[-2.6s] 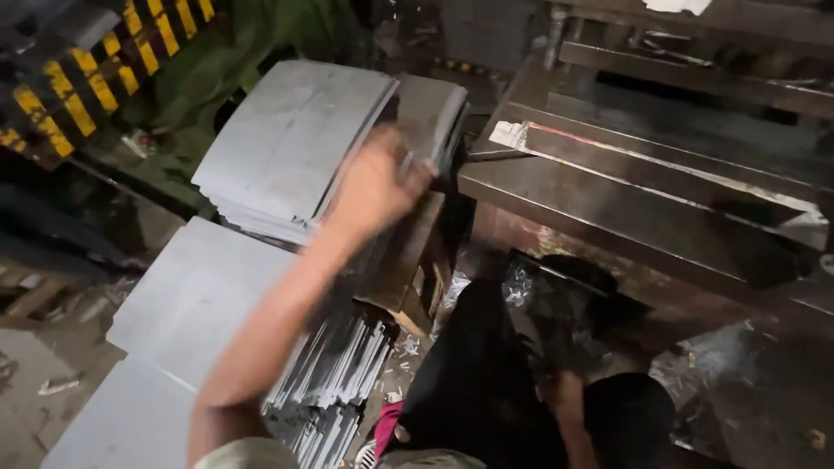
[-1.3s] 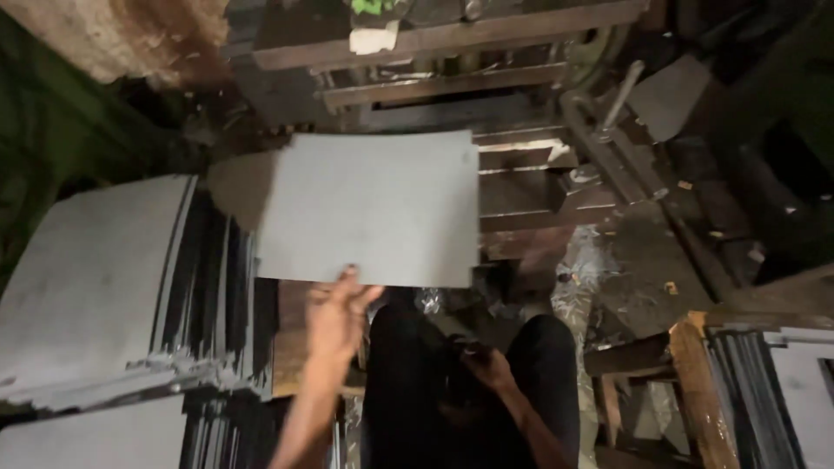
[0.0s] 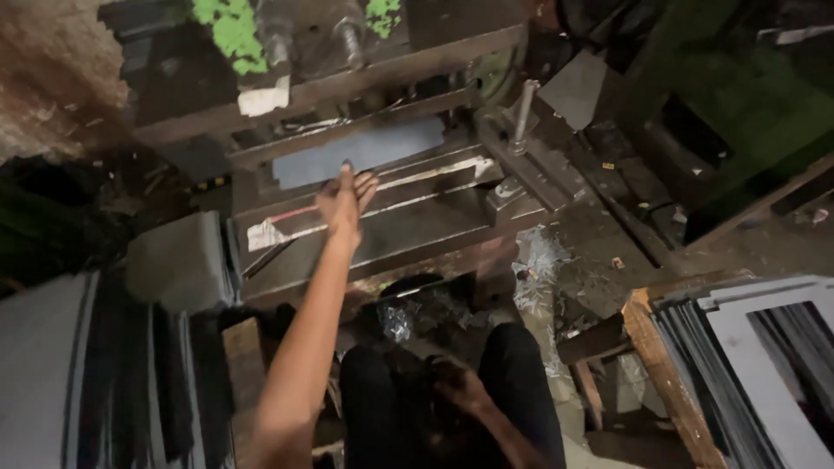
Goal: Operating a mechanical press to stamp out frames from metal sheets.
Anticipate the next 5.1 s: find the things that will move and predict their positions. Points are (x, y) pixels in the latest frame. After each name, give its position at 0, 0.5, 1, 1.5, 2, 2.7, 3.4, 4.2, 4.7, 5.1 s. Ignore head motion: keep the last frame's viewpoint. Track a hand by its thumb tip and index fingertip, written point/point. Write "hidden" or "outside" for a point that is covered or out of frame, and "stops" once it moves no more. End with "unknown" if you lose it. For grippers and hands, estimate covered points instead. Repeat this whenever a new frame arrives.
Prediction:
grey metal sheet: (358, 152) (362, 155) (362, 155) (362, 155) (362, 155) (356, 184) (362, 190) (800, 382) outside (747, 387)
left hand: (348, 167)/(354, 177) (381, 196)/(388, 205) (427, 366)/(430, 360) (440, 375)/(438, 363) (438, 369)/(441, 366) (437, 369)/(440, 366) (435, 368)/(438, 366) (428, 378)/(430, 375) stops
right hand: (436, 386)/(434, 368) (440, 384)/(436, 371) (444, 394)/(445, 386) (461, 378)/(462, 377) (398, 181)/(385, 201) (391, 207)/(380, 221) (396, 217)/(395, 223) (742, 416)/(700, 419) (724, 374)/(802, 373) (745, 385)/(797, 368)

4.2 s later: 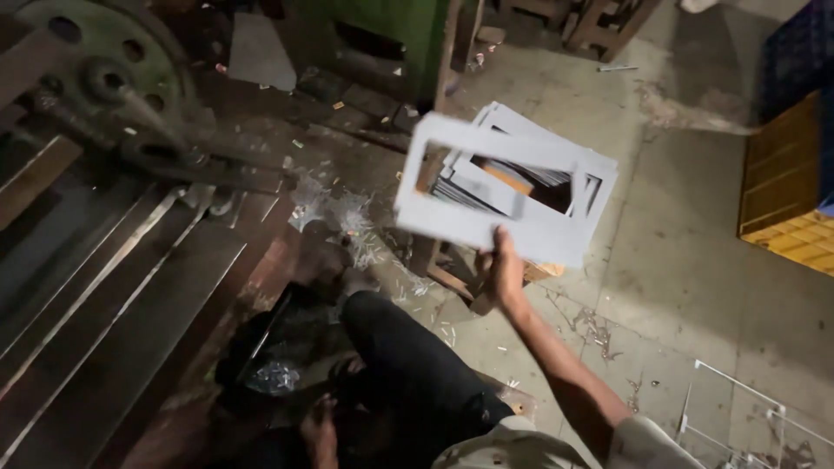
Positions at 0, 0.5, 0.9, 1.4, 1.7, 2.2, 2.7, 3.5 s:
grey metal sheet: (495, 190) (523, 175) (502, 179) stops
grey metal sheet: outside outside outside outside outside hidden outside (30, 296)
left hand: (327, 397)/(328, 393) (324, 403)/(323, 400) (329, 397)/(328, 394) outside outside unknown
right hand: (505, 228)/(490, 250) (478, 211)/(506, 177) (499, 204)/(511, 171) (330, 380)/(319, 366) (344, 377)/(327, 392) (325, 408)/(317, 404) (336, 391)/(335, 384) (337, 397)/(327, 391)

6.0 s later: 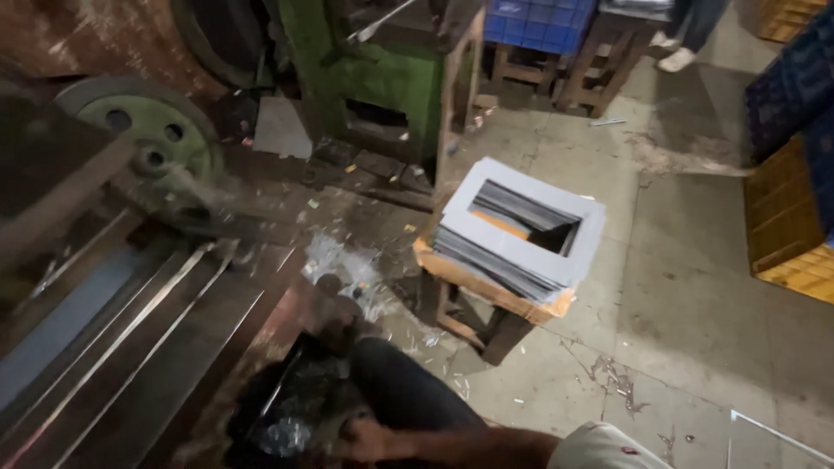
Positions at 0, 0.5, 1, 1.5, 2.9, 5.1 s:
grey metal sheet: (59, 326) (59, 326) (60, 331) (95, 331) (505, 216) (505, 216)
left hand: (341, 443)/(342, 436) (325, 440)/(324, 438) (323, 437)/(323, 433) (326, 433)/(326, 429) (320, 445)/(318, 442) outside
right hand: (331, 449)/(340, 442) (95, 320)/(110, 352) (90, 336)/(105, 355) (139, 332)/(145, 352) (462, 281)/(473, 279) (336, 422)/(331, 422)

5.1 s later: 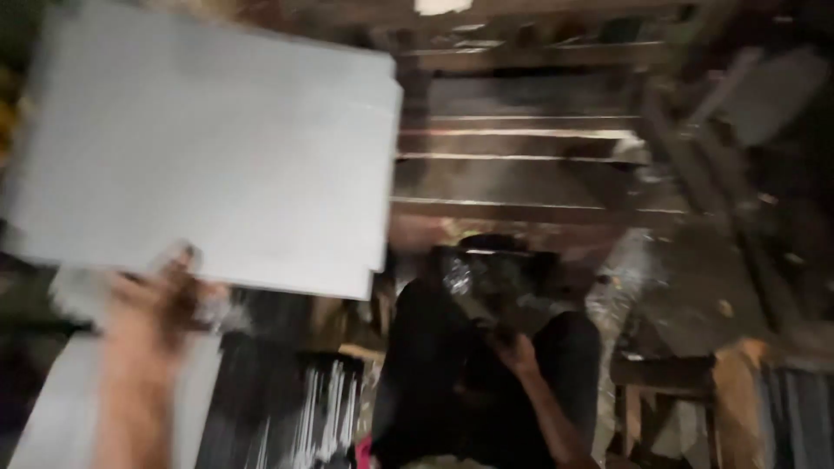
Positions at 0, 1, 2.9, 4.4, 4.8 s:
grey metal sheet: (208, 150) (500, 100) (523, 104) (520, 252) (730, 457)
left hand: (155, 254)/(164, 244) (491, 124)/(493, 129) (490, 330)/(495, 326) (490, 343)/(489, 340) (487, 344)/(487, 342)
right hand: (496, 329)/(494, 324) (490, 343)/(492, 334) (511, 348)/(512, 354) (543, 301)/(522, 309) outside

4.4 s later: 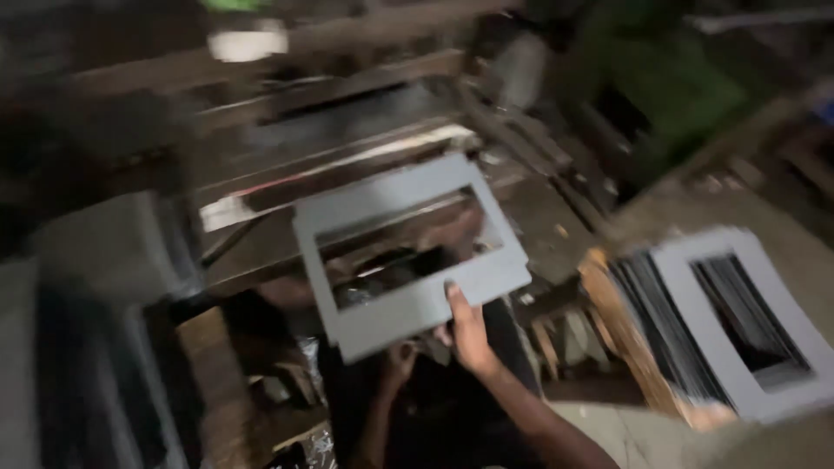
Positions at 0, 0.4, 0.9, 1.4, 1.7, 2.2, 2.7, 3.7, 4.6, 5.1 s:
grey metal sheet: (410, 251) (608, 334) (732, 311) stops
grey metal sheet: (16, 365) (16, 365) (16, 365) (16, 365) outside outside outside outside (239, 284) (372, 184)
left hand: (418, 347)/(415, 345) (415, 350)/(414, 348) (408, 355)/(407, 350) (21, 282)/outside (86, 332)/outside (87, 366)/outside (60, 281)/(3, 249) (153, 429)/(11, 413) (213, 396)/(191, 390) (369, 243)/(359, 269)
right hand: (453, 285)/(438, 301) (652, 379)/(616, 381) (619, 335)/(585, 349) (447, 357)/(426, 345) (425, 340)/(417, 335) (425, 347)/(419, 348) (437, 339)/(423, 336) (428, 352)/(422, 350) (432, 356)/(428, 350) (441, 354)/(436, 353)

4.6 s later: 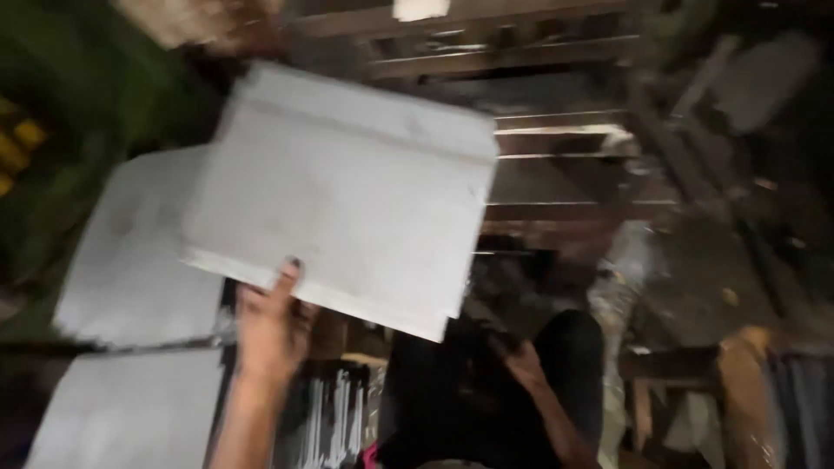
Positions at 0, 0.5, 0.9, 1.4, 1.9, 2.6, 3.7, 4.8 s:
grey metal sheet: (341, 199) (488, 160) (492, 115) (486, 101) (484, 97) (484, 97) (496, 103) outside
left hand: (297, 269)/(289, 262) (465, 212)/(449, 233) (477, 134)/(464, 152) (465, 111)/(473, 123) (505, 204)/(509, 210) (488, 333)/(483, 320) (489, 340)/(489, 339) unknown
right hand: (496, 346)/(496, 340) (501, 345)/(499, 343) (498, 348)/(495, 340) (491, 353)/(492, 345) (496, 360)/(500, 354) (499, 352)/(504, 358) (493, 109)/(472, 141) outside

